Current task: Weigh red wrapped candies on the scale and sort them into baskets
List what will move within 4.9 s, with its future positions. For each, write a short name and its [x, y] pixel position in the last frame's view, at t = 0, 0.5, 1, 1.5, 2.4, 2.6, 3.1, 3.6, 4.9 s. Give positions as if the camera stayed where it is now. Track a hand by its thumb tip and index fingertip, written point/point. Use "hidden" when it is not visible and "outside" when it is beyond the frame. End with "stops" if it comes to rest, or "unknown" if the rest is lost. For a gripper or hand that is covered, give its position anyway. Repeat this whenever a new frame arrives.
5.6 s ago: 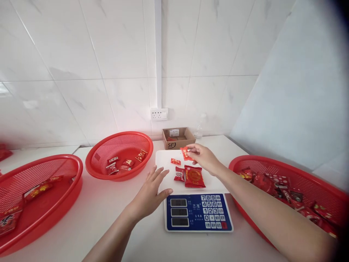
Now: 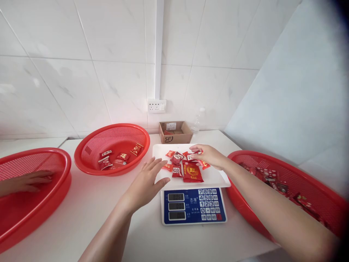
right hand: [191, 155]/[189, 149] [207, 158]/[202, 152] [252, 197]/[248, 183] [243, 203]/[236, 191] [243, 204]/[233, 191] [241, 204]/[233, 191] [236, 202]/[230, 187] [212, 198]/[207, 182] [202, 193]/[198, 181]

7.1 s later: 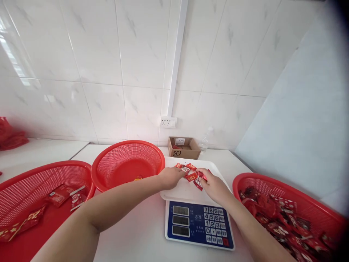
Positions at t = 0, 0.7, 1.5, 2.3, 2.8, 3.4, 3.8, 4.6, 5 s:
bunch of small red candies: [192, 173] [187, 168] [187, 171] [181, 167] [146, 171] stops
left hand: [179, 179]/[185, 176] [185, 171]/[187, 168] [187, 181]/[187, 167] [180, 152]/[186, 157] [147, 165]/[148, 163] [159, 167]/[160, 161] [204, 198]/[206, 188] [197, 192]/[199, 183] [189, 189]/[191, 179]
right hand: [201, 178]/[195, 171] [194, 169]/[191, 163] [186, 174]/[183, 166] [181, 153]/[181, 154] [150, 155]/[149, 154] [248, 184]/[241, 177] [262, 223]/[255, 213] [261, 232]/[251, 217] [286, 212]/[274, 201]

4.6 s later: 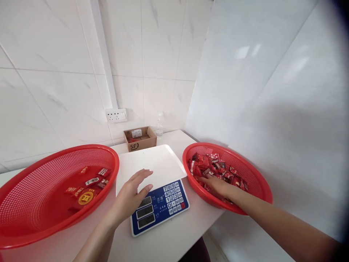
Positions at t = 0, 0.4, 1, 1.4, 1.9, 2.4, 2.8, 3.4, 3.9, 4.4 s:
dark red wrapped candy: hidden hidden [153, 164] [124, 174] [124, 174] [124, 174] [124, 174] [129, 178] [135, 174] [133, 173]
red packet with round white print: hidden [212, 163] [164, 151] [152, 156] [159, 159] [152, 172] stops
red packet with white lettering: hidden hidden [169, 164] [158, 171] [168, 170] [168, 170] [161, 166] stops
left hand: [150, 183]/[153, 173] [143, 183]/[145, 172] [141, 185]/[143, 171] [141, 187]/[140, 172] [144, 187]/[141, 173] [144, 189]/[143, 176] [140, 186]/[141, 176] [132, 179]/[136, 173] [138, 179]/[139, 174] [137, 179]/[139, 174]
right hand: [203, 186]/[197, 178] [213, 166]/[207, 161] [159, 156]/[158, 149] [146, 162]/[145, 155] [153, 162]/[153, 156] [156, 162]/[153, 157] [156, 156]/[154, 153] [157, 169]/[152, 163] unknown

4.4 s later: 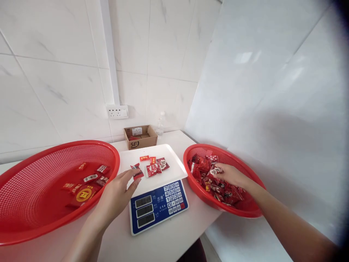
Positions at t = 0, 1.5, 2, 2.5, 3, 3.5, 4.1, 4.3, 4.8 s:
red and white wrapped candy: [216, 171] [146, 164] stops
left hand: [140, 178]/[141, 172] [133, 177]/[136, 169] [134, 177]/[136, 169] [134, 178]/[136, 169] [132, 177]/[134, 169] [132, 178]/[135, 169] [130, 175]/[133, 168] [133, 175]/[136, 168] [159, 169]/[160, 162]

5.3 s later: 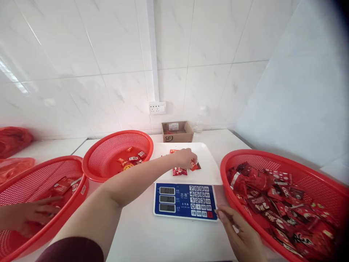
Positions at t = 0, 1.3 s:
left hand: [191, 167]/[195, 164] [205, 183]/[211, 180]
right hand: [219, 214]/[216, 207] [213, 203]/[205, 198]

